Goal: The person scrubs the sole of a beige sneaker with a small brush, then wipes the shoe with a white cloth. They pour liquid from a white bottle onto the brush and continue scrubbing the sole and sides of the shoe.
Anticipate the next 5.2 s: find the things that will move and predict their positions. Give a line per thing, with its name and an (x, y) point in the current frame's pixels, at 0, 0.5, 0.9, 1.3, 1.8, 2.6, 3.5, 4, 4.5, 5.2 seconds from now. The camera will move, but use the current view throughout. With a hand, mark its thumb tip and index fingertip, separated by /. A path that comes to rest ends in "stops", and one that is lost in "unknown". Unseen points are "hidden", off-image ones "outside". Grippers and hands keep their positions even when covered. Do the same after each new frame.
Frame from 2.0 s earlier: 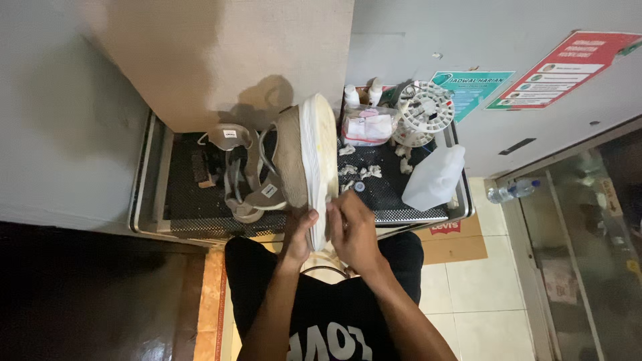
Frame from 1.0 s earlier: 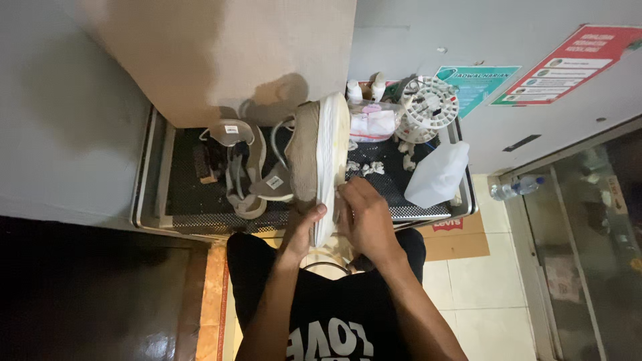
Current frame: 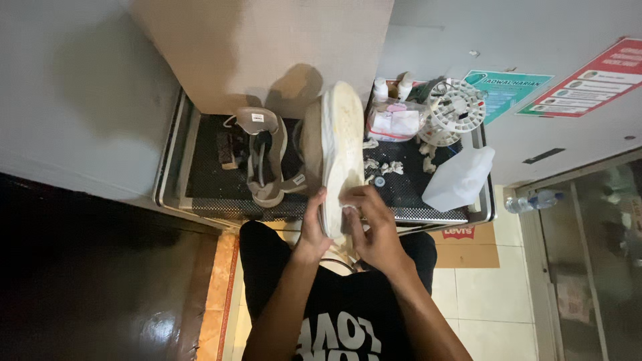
beige sneaker with white sole: (335, 160) (328, 156) (323, 150) (329, 152) (329, 149) (324, 175) (329, 182) stops
small crumpled white cloth: (349, 206) (356, 202) (344, 195) (343, 199) (344, 170) (341, 183) (339, 181) (335, 177) (336, 184) (338, 194)
left hand: (330, 195)/(346, 188) (326, 197)/(336, 187) (325, 196)/(335, 187) (331, 200)/(338, 189) (327, 173)/(340, 173) (329, 179)/(339, 184) (330, 177)/(348, 186) (330, 173)/(344, 184) (325, 177)/(339, 184) (327, 183)/(339, 189)
right hand: (347, 211)/(340, 210) (344, 199)/(346, 199) (346, 205)/(345, 199) (343, 210)/(341, 206) (345, 183)/(342, 171) (342, 189)/(341, 189) (339, 187)/(340, 187) (338, 181)/(338, 187) (334, 189)/(335, 195) (338, 203)/(338, 208)

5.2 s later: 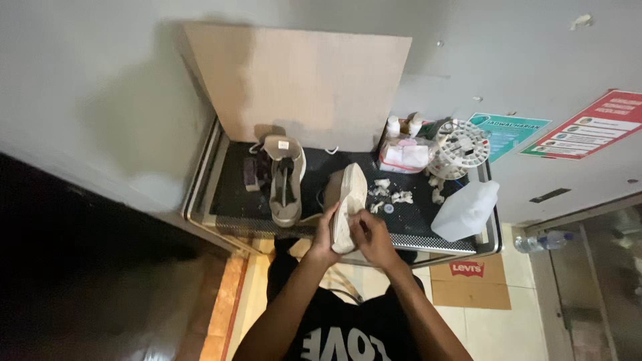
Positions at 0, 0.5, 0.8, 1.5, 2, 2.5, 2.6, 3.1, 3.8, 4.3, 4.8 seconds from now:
beige sneaker with white sole: (346, 204) (345, 202) (345, 201) (346, 200) (355, 192) (347, 168) (348, 166) (353, 177) (354, 164) (371, 146) (360, 158)
small crumpled white cloth: (354, 218) (345, 223) (351, 196) (346, 227) (349, 223) (340, 233) (343, 226) (360, 186) hidden hidden (380, 197)
left hand: (344, 206)/(354, 213) (340, 203)/(352, 210) (342, 197)/(357, 209) (339, 199)/(350, 209) (332, 210)/(346, 214) (326, 198)/(341, 194) (332, 191)/(356, 195) (338, 200)/(357, 200) (346, 183)/(361, 182) (342, 174)/(357, 175) (344, 200)/(359, 189)
right hand: (354, 225)/(353, 231) (345, 228)/(347, 233) (352, 202)/(352, 208) (349, 233)/(348, 233) (349, 232)/(350, 232) (338, 244)/(337, 241) (348, 229)/(351, 234) (362, 194)/(360, 195) (358, 185)/(358, 189) (370, 197)/(365, 194) (378, 206)/(380, 191)

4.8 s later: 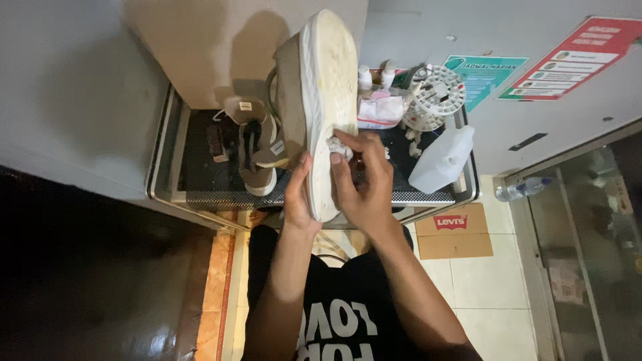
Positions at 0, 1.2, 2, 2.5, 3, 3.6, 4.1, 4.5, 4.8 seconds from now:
beige sneaker with white sole: (321, 112) (307, 99) (314, 123) (318, 122) (320, 129) (314, 129) (305, 123) (317, 113) (300, 105)
small crumpled white cloth: (339, 148) (320, 170) (312, 133) (328, 130) (317, 160) (324, 172) (335, 174) hidden hidden
left hand: (308, 160)/(325, 147) (293, 122)/(323, 120) (307, 143)/(329, 135) (313, 138)/(330, 133) (309, 140)/(327, 139) (310, 132)/(329, 131) (310, 137)/(324, 134) (315, 140)/(328, 135) (300, 132)/(319, 124)
right hand: (337, 159)/(338, 142) (325, 180)/(322, 182) (320, 146)/(320, 148) (331, 143)/(329, 138) (314, 170)/(315, 168) (328, 182)/(329, 179) (329, 178)/(328, 177) (331, 164)/(327, 166) (318, 180)/(315, 182)

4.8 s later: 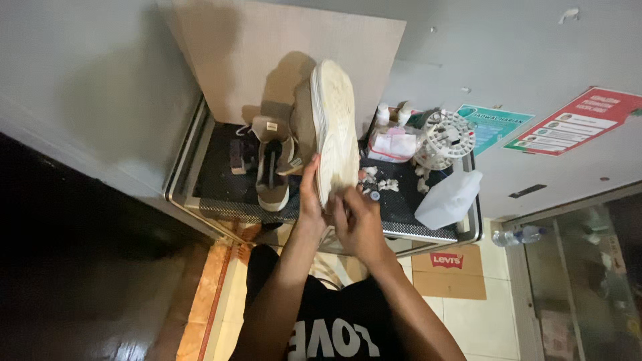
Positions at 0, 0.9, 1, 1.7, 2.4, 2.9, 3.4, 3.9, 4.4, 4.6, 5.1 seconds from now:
beige sneaker with white sole: (329, 134) (332, 143) (333, 140) (333, 140) (329, 137) (316, 129) (312, 126) (314, 120) (336, 151) (348, 151) (348, 157)
small crumpled white cloth: hidden hidden hidden (357, 186) (348, 197) (347, 201) (347, 206) (362, 183) (376, 159) (351, 170) (355, 163)
left hand: (327, 159)/(343, 154) (330, 165)/(344, 169) (329, 165)/(344, 165) (333, 160)/(343, 156) (329, 150)/(341, 146) (323, 159)/(334, 153) (314, 152)/(333, 148) (332, 144)/(330, 144) (337, 157)/(348, 160) (337, 160)/(356, 162) (328, 179)/(346, 181)
right hand: (337, 205)/(334, 207) (341, 191)/(341, 194) (339, 195)/(338, 196) (350, 188)/(348, 192) (342, 195)/(340, 197) (344, 195)/(341, 200) (338, 203)/(337, 201) (350, 182)/(350, 185) (373, 165)/(375, 167) (343, 177)/(360, 168) (350, 188)/(349, 193)

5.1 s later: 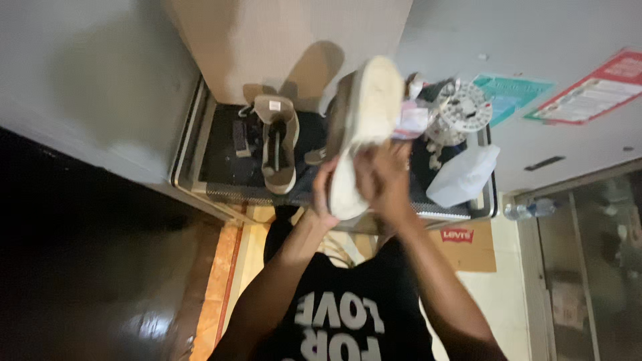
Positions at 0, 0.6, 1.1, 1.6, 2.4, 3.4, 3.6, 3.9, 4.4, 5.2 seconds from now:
beige sneaker with white sole: (359, 133) (365, 139) (368, 125) (356, 124) (362, 127) (335, 121) (335, 124) (340, 118) (368, 134) (358, 140)
small crumpled white cloth: (367, 140) (371, 130) (359, 156) (348, 180) hidden (359, 130) (337, 167) (342, 167) hidden hidden
left hand: (339, 158)/(357, 159) (353, 160)/(375, 164) (360, 151)/(374, 151) (347, 139)/(359, 129) (342, 142)/(365, 142) (304, 148)/(330, 137) (303, 144)/(335, 137) (314, 136)/(343, 130) (347, 143)/(371, 144) (344, 146)/(366, 146)
right hand: (362, 167)/(362, 171) (374, 136)/(376, 144) (361, 162)/(365, 169) (345, 191)/(350, 197) (372, 156)/(372, 158) (359, 143)/(362, 147) (336, 179)/(342, 183) (340, 182)/(345, 186) (376, 137)/(377, 144) (364, 146)/(361, 151)

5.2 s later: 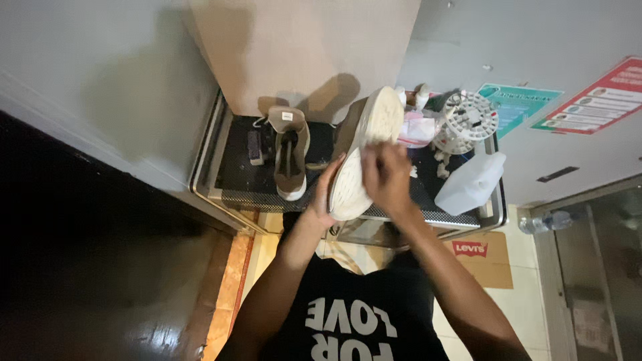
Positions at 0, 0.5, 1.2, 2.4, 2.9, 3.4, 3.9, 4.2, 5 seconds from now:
beige sneaker with white sole: (362, 151) (362, 163) (363, 162) (358, 142) (351, 139) (354, 138) (354, 139) (351, 140) (362, 140)
small crumpled white cloth: hidden (366, 172) (389, 170) (373, 165) (369, 162) (365, 159) (371, 147) (368, 160) (366, 132)
left hand: (349, 157)/(370, 157) (356, 160)/(367, 172) (365, 149)/(344, 146) (359, 106)/(371, 113) (348, 111)/(362, 113) (348, 112)/(361, 114) (352, 114)/(364, 116) (344, 116)/(357, 115) (361, 116)/(373, 117)
right hand: (368, 156)/(365, 162) (362, 182)/(368, 175) (385, 178)/(391, 175) (373, 169)/(372, 171) (364, 163)/(364, 168) (364, 164)/(364, 168) (370, 153)/(370, 157) (366, 165)/(367, 166) (366, 141)/(367, 140)

